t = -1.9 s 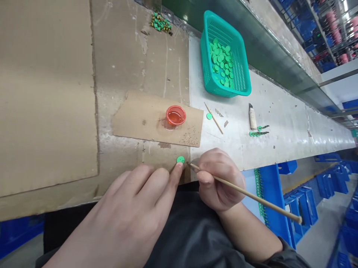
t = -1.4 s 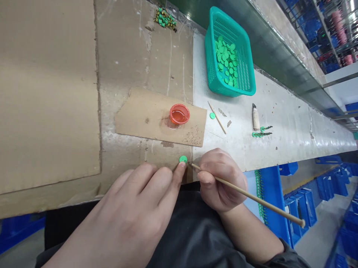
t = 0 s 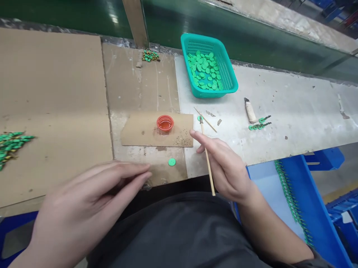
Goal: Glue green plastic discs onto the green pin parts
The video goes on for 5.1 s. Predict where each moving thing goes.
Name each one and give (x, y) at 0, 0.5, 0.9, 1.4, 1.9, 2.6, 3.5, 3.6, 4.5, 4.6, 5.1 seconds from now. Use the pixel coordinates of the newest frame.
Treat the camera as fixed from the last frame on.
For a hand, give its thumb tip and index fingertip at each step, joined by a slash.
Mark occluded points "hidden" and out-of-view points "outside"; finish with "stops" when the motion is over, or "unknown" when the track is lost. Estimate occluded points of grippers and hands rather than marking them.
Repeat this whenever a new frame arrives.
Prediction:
wooden needle-tipped glue applicator: (208, 157) (190, 143) (182, 144) (218, 142) (221, 142) (224, 140) (220, 138) (206, 136) (166, 143) (165, 139) (199, 144)
green plastic disc: (172, 162) (172, 162) (172, 162) (172, 162) (172, 162) (172, 162) (172, 162) (172, 162) (175, 164) (176, 165) (178, 166)
right hand: (208, 156)/(191, 133) (187, 163)/(177, 162) (174, 162)/(173, 167) (207, 152)/(214, 142) (208, 152)/(202, 153) (211, 151)/(205, 154) (204, 155)/(198, 158) (197, 156)/(190, 162) (183, 160)/(171, 162) (184, 159)/(172, 159) (189, 164)/(179, 165)

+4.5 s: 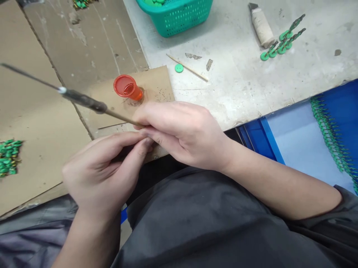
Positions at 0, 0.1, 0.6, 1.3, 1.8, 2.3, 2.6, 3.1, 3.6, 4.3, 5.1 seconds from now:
wooden needle-tipped glue applicator: (102, 109) (94, 102) (160, 98) (177, 91) (155, 111) (176, 89) (216, 54) (207, 67) (195, 84) (189, 94) (320, 103)
green plastic disc: (158, 137) (158, 137) (159, 137) (160, 136) (160, 136) (160, 136) (158, 137) (154, 142) (159, 136) (121, 157) hidden
green pin part: (155, 138) (155, 138) (154, 138) (155, 138) (155, 138) (154, 138) (149, 137) (139, 139) (122, 142) (77, 150) hidden
left hand: (147, 139)/(149, 134) (147, 137)/(150, 133) (149, 138)/(152, 136) (149, 138)/(150, 137) (147, 138)/(153, 139) (147, 139)/(149, 137) (143, 133)/(139, 137) (140, 128)/(135, 140) (145, 140)/(150, 141) unknown
right hand: (148, 127)/(132, 134) (148, 126)/(133, 130) (154, 131)/(143, 135) (155, 128)/(154, 133) (150, 134)/(152, 140) (154, 119)/(166, 131) (177, 96)/(195, 109) (178, 106)/(194, 115) (171, 116)/(173, 122) (173, 115)/(176, 123) (306, 106)/(308, 113)

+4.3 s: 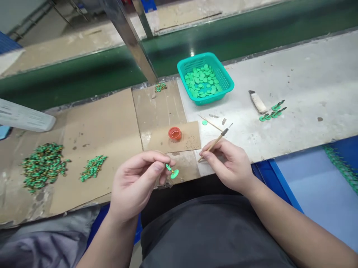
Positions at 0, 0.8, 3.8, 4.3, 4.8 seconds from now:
wooden needle-tipped glue applicator: (215, 142) (302, 157) (218, 109) (219, 124) (213, 153)
green plastic disc: (205, 123) (205, 123) (205, 123) (200, 138) (193, 157)
left hand: (172, 160)/(168, 162) (285, 84)/(267, 89) unknown
right hand: (204, 152)/(206, 158) (292, 158)/(294, 163) (207, 113)/(204, 115) (209, 131)/(207, 134) (197, 155)/(194, 155)

